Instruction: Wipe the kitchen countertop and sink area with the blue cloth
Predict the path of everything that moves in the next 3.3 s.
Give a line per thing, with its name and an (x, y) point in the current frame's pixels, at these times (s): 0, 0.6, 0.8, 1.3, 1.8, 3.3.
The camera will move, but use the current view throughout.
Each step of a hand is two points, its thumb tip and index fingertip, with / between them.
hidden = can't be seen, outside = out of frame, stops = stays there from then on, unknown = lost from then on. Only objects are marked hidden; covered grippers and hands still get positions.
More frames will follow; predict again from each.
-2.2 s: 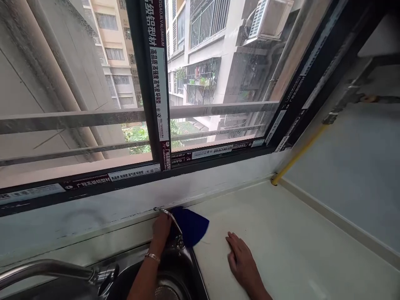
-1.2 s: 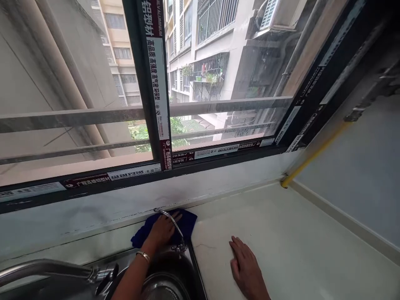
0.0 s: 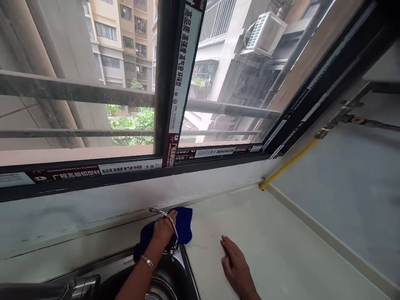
blue cloth: (168, 229) (121, 248) (115, 252) (99, 250) (88, 254) (163, 230)
left hand: (172, 219)/(177, 211) (119, 242)/(119, 229) (115, 244)/(111, 232) (93, 238)/(78, 237) (89, 238)/(77, 239) (175, 222)/(185, 214)

